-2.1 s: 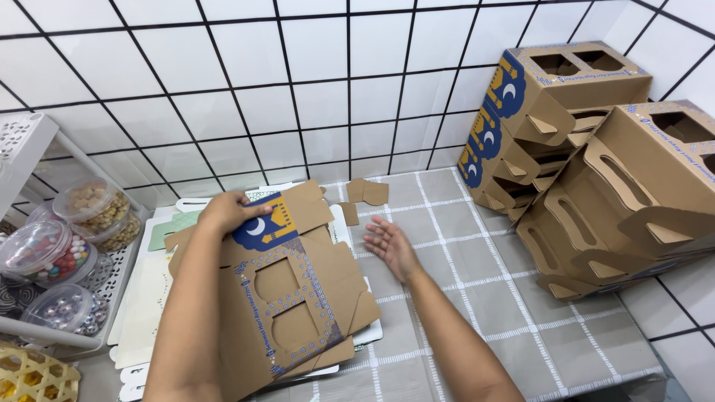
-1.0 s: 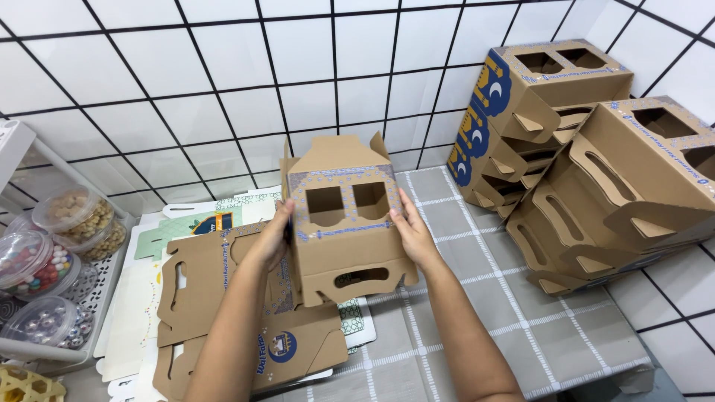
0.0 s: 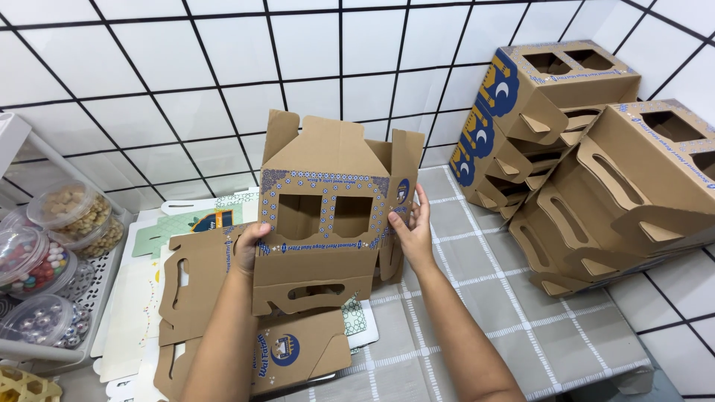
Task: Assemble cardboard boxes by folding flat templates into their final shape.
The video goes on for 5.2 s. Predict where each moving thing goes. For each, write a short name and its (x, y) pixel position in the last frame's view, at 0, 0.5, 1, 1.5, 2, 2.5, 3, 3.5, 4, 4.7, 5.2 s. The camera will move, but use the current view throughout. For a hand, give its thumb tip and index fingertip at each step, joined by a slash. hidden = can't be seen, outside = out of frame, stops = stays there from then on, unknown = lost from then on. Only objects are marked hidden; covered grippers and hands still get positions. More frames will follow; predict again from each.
brown cardboard gable box with blue print: (330, 214) (335, 213) (348, 216) (383, 205) (404, 200) (388, 198) (376, 190) (400, 197) (407, 252) (393, 226) (399, 223)
left hand: (266, 230)/(277, 225) (271, 237)/(281, 230) (296, 250)/(310, 223) (355, 277)/(308, 180) (383, 267)/(311, 211) (393, 273)/(322, 222) (391, 268)/(326, 239) (376, 278)/(287, 221) (322, 282)/(328, 156) (352, 265)/(313, 168) (339, 218)/(335, 204)
right hand: (390, 210)/(418, 184) (397, 208)/(427, 181) (414, 211)/(441, 169) (431, 209)/(446, 175) (434, 239)/(490, 194) (370, 284)/(433, 199) (386, 262)/(422, 213) (474, 247)/(473, 244) (523, 250)/(499, 229) (526, 204)/(493, 169) (482, 200)/(475, 195)

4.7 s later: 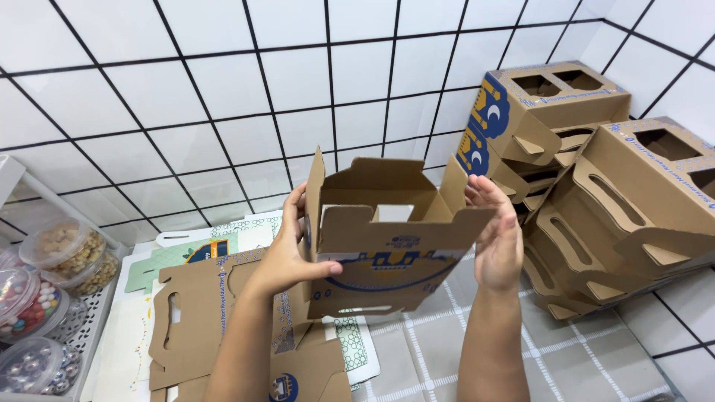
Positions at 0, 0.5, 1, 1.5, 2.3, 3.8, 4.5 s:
brown cardboard gable box with blue print: (385, 240) (392, 238) (391, 236) (389, 238) (390, 246) (389, 248) (399, 250)
left hand: (346, 280)/(307, 187) (331, 234)/(327, 221) (329, 241)/(335, 244) (354, 284)/(295, 178) (354, 282)/(315, 184) (325, 283)/(293, 214) (352, 286)/(338, 226)
right hand: (514, 214)/(481, 181) (470, 212)/(464, 207) (468, 216)/(464, 214) (471, 219)/(465, 220) (458, 222)/(469, 188) (447, 232)/(488, 185) (449, 236)/(451, 205)

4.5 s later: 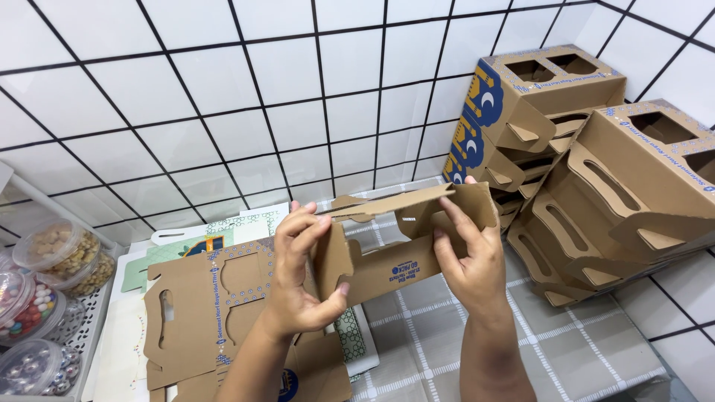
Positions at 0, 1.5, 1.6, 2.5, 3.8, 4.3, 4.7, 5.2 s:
brown cardboard gable box with blue print: (391, 246) (380, 239) (381, 236) (377, 232) (369, 222) (370, 223) (363, 211) (362, 220)
left hand: (344, 284)/(326, 224) (340, 267)/(330, 260) (340, 267)/(330, 259) (334, 265)/(313, 263) (348, 264)/(273, 205) (349, 248)/(309, 201) (344, 244)/(322, 225) (335, 240)/(322, 220)
right hand: (442, 229)/(443, 198) (479, 242)/(470, 199) (473, 247)/(466, 206) (421, 242)/(452, 187) (413, 255)/(472, 193) (397, 245)/(442, 192) (397, 234)/(444, 204) (420, 228)/(458, 181)

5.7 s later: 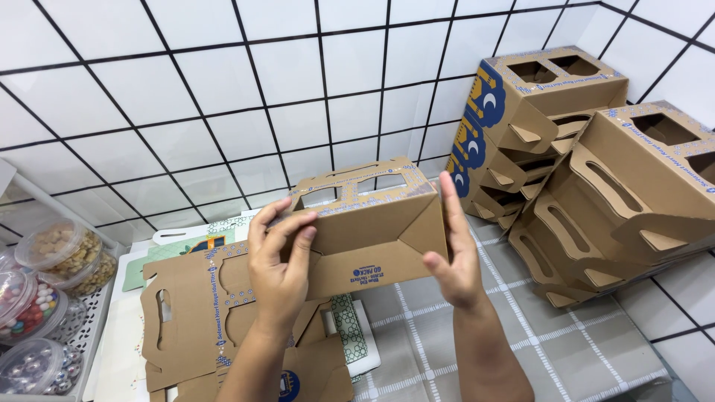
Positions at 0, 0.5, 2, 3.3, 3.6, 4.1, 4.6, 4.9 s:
brown cardboard gable box with blue print: (369, 232) (391, 240) (418, 213) (382, 198) (386, 193) stops
left hand: (308, 228)/(312, 216) (354, 257)/(333, 230) (386, 303)/(348, 210) (361, 242)/(312, 192) (357, 242)/(316, 194) (354, 233)/(334, 205) (351, 214)/(323, 192) (354, 176)/(310, 135)
right hand: (419, 257)/(442, 178) (504, 300)/(456, 238) (390, 307)/(480, 228) (434, 211)/(453, 203) (434, 212)/(437, 202) stops

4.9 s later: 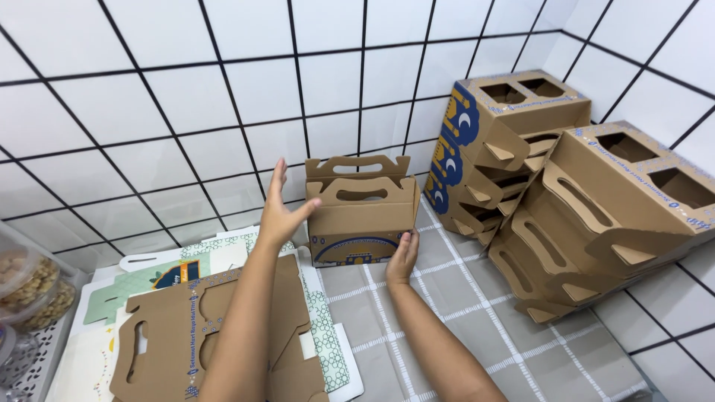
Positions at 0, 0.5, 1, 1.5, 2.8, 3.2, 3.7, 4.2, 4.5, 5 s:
brown cardboard gable box with blue print: (362, 218) (360, 224) (359, 229) (358, 229) (358, 232) (358, 233) (355, 236) (357, 240) (370, 255) (368, 255)
left hand: (325, 201)/(280, 160) (321, 206)/(313, 184) (329, 207)/(317, 189) (322, 209)/(314, 189) (323, 210)/(320, 194) (322, 212)/(320, 197) (324, 214)/(323, 199) (326, 216)/(324, 204) (336, 226)/(335, 213) (337, 233)/(337, 221)
right hand: (411, 232)/(407, 223) (407, 230)/(405, 220) (410, 231)/(405, 223) (412, 232)/(404, 223) (411, 234)/(406, 223) (411, 233)/(412, 221) (374, 198)/(381, 182) (379, 204)/(382, 200) (393, 214)/(394, 209) (367, 224)/(368, 207)

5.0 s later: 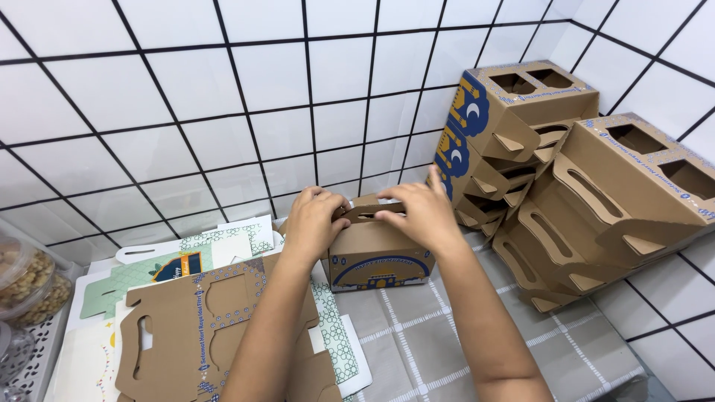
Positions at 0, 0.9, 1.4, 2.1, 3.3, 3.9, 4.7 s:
left hand: (346, 224)/(346, 212) (334, 221)/(338, 204) (338, 224)/(342, 221) (325, 233)/(323, 206) (331, 227)/(329, 208) (333, 237)/(342, 209) (336, 239)/(346, 212)
right hand: (378, 214)/(379, 197) (365, 234)/(373, 229) (359, 236)/(362, 218) (345, 234)/(345, 229) (341, 233)/(336, 224) (346, 235)/(344, 227) (356, 235)/(354, 230)

